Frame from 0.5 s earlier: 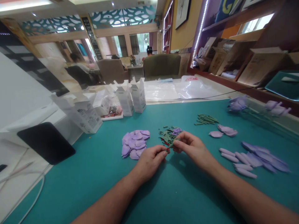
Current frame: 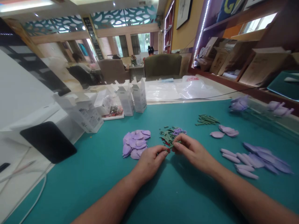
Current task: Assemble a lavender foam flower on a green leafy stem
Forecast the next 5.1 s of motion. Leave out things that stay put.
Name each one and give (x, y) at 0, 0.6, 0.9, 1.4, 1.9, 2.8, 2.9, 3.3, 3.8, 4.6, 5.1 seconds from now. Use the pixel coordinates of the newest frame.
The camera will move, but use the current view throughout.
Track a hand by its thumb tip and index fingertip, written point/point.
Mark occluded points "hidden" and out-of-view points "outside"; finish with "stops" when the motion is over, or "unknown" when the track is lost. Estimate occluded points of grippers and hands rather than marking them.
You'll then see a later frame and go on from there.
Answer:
short green stem piece: (172, 146) (173, 145) (174, 146) (172, 148) (173, 148) (158, 135) (157, 137) (158, 140) (160, 144) (168, 150) (168, 150)
left hand: (167, 152)/(172, 153) (166, 150)/(168, 154) (166, 150)/(168, 155) (166, 151)/(168, 157) (168, 153)/(169, 160) (158, 142)/(161, 141) (158, 144)/(161, 143) (160, 146)/(163, 143) (161, 149)/(166, 145) (168, 151)/(170, 155) (169, 153)/(170, 158)
right hand: (172, 143)/(174, 147) (173, 144)/(174, 151) (172, 144)/(173, 151) (171, 146)/(172, 153) (171, 147)/(174, 152) (182, 135)/(179, 139) (178, 142)/(173, 144) (169, 148)/(170, 152) (172, 149)/(173, 153) (171, 146)/(170, 147) (170, 147)/(170, 149)

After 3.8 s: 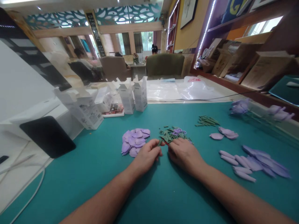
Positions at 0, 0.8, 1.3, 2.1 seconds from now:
short green stem piece: (159, 143) (167, 150) (167, 149) (167, 151)
left hand: (160, 149)/(165, 145) (167, 151)/(169, 155) (168, 152)/(169, 157) (167, 153)/(166, 162)
right hand: (171, 149)/(172, 153) (170, 146)/(169, 147) (170, 147)/(169, 149) (169, 149)/(168, 153)

